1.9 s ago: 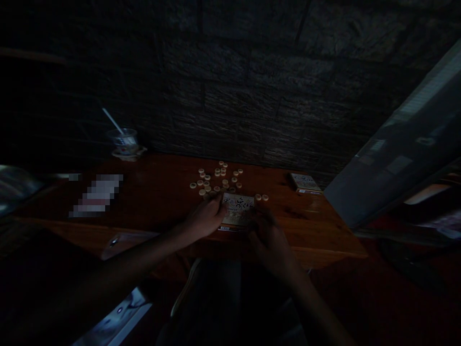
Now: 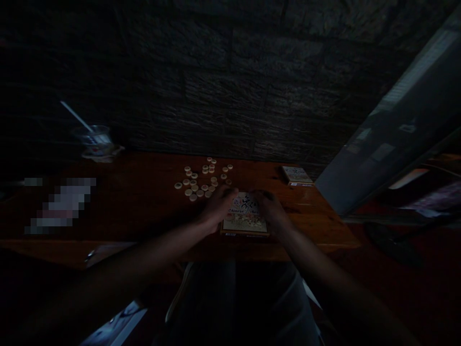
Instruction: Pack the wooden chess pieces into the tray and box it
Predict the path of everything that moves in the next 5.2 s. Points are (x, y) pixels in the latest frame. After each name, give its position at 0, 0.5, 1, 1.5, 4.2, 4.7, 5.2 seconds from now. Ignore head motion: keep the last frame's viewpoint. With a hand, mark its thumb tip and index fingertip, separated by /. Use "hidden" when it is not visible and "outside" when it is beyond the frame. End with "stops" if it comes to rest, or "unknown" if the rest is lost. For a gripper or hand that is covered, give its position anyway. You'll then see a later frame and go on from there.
printed chess box lid: (245, 213) (270, 195) (317, 210) (325, 208) hidden (324, 203) (324, 204)
printed chess box lid: (297, 175) (297, 175) (297, 175) (297, 175) (277, 190) (253, 218) (256, 216)
left hand: (238, 190)/(236, 194) (264, 186)/(257, 187) (297, 204)/(293, 200) (305, 204)/(299, 190) (269, 198)/(265, 186) (248, 233)/(248, 215) (316, 219)/(316, 212)
right hand: (247, 188)/(248, 194) (272, 188)/(272, 189) (311, 201)/(309, 202) (321, 203)/(324, 197) unknown

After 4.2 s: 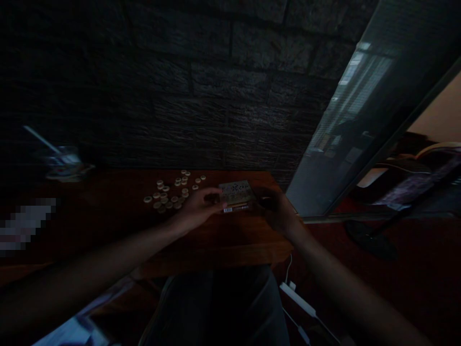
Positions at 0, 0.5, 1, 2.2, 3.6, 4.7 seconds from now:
printed chess box lid: hidden (275, 203) (281, 205) (267, 178) stops
printed chess box lid: (236, 195) (216, 223) (219, 221) (219, 221) (215, 224) (216, 202)
empty white box tray: hidden hidden hidden hidden (214, 242) (198, 227)
left hand: (227, 203)/(226, 192) (208, 237)/(210, 221) (276, 220)/(277, 213) (259, 185)/(260, 185) (206, 251)/(208, 206) (188, 235)/(188, 186)

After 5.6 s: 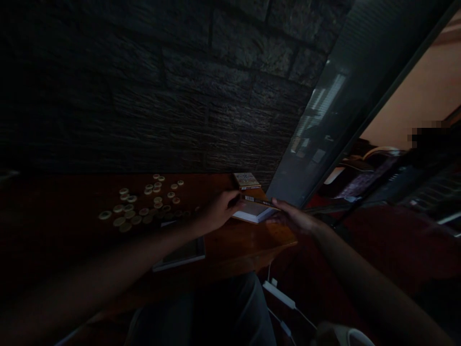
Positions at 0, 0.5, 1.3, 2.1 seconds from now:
printed chess box lid: (254, 209) (255, 217) (255, 213) (244, 196)
left hand: (243, 204)/(242, 206) (249, 222)/(257, 222) (194, 208)/(202, 194) (114, 196)/(121, 197)
right hand: (269, 203)/(258, 212) (262, 244)/(259, 238) (264, 225)/(270, 209) (237, 200)/(240, 202)

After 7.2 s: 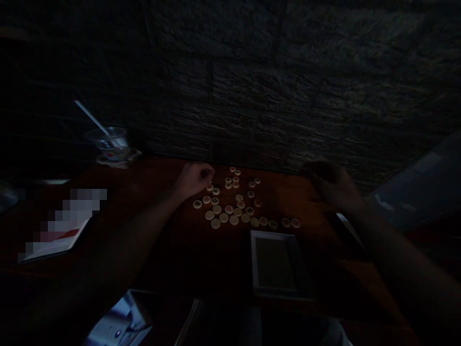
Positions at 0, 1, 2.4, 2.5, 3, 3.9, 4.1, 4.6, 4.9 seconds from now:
round wooden chess piece: (216, 191) (216, 191) (230, 197) (231, 196) (259, 192) (259, 198) (259, 202) (264, 199) (260, 201)
left hand: (212, 174)/(215, 177) (211, 188)/(209, 187) (232, 200)/(231, 200) (234, 197)/(234, 198) (262, 202)/(261, 188) (262, 204)/(259, 196) (264, 203)/(262, 197) (264, 198)/(261, 195) (266, 208)/(263, 195)
right hand: (302, 173)/(299, 172) (261, 216)/(256, 216) (261, 205)/(255, 205) (261, 205)/(256, 204) (261, 199)/(255, 195) (260, 203)/(256, 200) (259, 202)/(257, 203) (259, 208)/(260, 200) (261, 201)/(258, 200)

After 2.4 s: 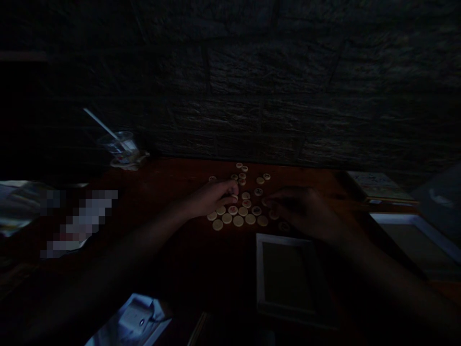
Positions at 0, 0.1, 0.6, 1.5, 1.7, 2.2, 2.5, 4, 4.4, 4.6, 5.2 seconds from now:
round wooden chess piece: (235, 195) (236, 194) (265, 189) (265, 196) (265, 201) (271, 197) (266, 199) (266, 199) (267, 198) (266, 202) (266, 201)
left hand: (237, 199)/(236, 199) (239, 196)/(239, 196) (268, 200)/(268, 184) (268, 203)/(265, 193) (270, 201)/(268, 195) (270, 197)/(267, 193) (273, 208)/(270, 192) (269, 197)/(265, 185) (273, 200)/(273, 203) stops
right hand: (270, 204)/(263, 203) (269, 204)/(263, 203) (266, 197)/(261, 192) (264, 202)/(262, 199) (263, 201)/(263, 202) (263, 208)/(265, 198) (266, 200)/(264, 199) (262, 211)/(260, 193) stops

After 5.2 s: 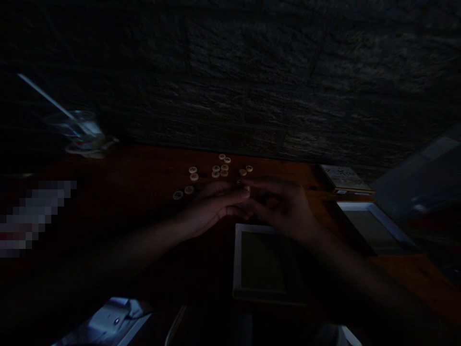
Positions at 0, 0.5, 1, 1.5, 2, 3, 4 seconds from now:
left hand: (251, 191)/(252, 197) (250, 189)/(252, 192) (251, 189)/(252, 186) (253, 196)/(251, 186) (251, 196)/(249, 184) (248, 188)/(250, 184) (246, 182)/(249, 180)
right hand: (243, 203)/(239, 183) (243, 204)/(238, 186) (245, 200)/(241, 186) (245, 192)/(245, 183) (247, 196)/(248, 183) (244, 193)/(246, 190) (248, 196)/(242, 189)

